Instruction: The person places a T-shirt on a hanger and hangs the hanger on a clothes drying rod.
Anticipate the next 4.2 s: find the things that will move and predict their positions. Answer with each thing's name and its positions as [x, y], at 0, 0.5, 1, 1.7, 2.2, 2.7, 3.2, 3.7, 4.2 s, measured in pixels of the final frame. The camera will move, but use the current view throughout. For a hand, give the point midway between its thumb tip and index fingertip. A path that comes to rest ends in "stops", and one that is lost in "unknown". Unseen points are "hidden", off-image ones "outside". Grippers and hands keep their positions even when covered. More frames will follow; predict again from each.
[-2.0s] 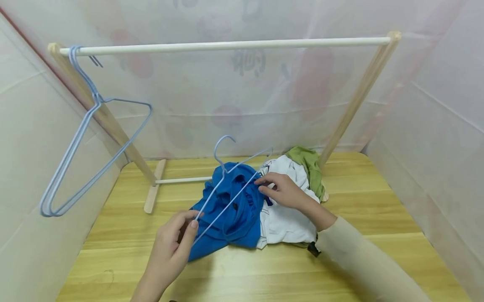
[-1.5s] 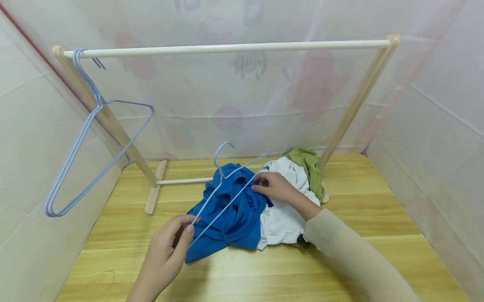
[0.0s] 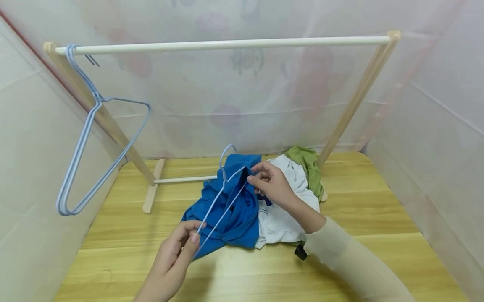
light blue wire hanger: [225, 191] [221, 193] [226, 187] [247, 178] [251, 197] [253, 192] [258, 186] [254, 179] [254, 177]
blue T-shirt: [227, 205] [229, 201] [231, 199] [226, 196] [223, 201] [225, 196] [226, 196] [224, 195] [221, 199]
left hand: [201, 235] [198, 233] [207, 226] [236, 216] [249, 225] [242, 219] [237, 220] [215, 218] [199, 207]
right hand: [253, 176] [246, 187] [241, 196] [255, 171] [255, 173] [261, 163] [271, 152] [281, 145] [288, 145]

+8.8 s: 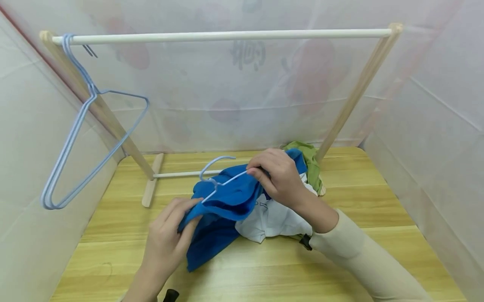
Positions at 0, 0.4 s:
light blue wire hanger: [221, 190] [229, 181]
left hand: [202, 208] [193, 214]
right hand: [252, 171] [260, 161]

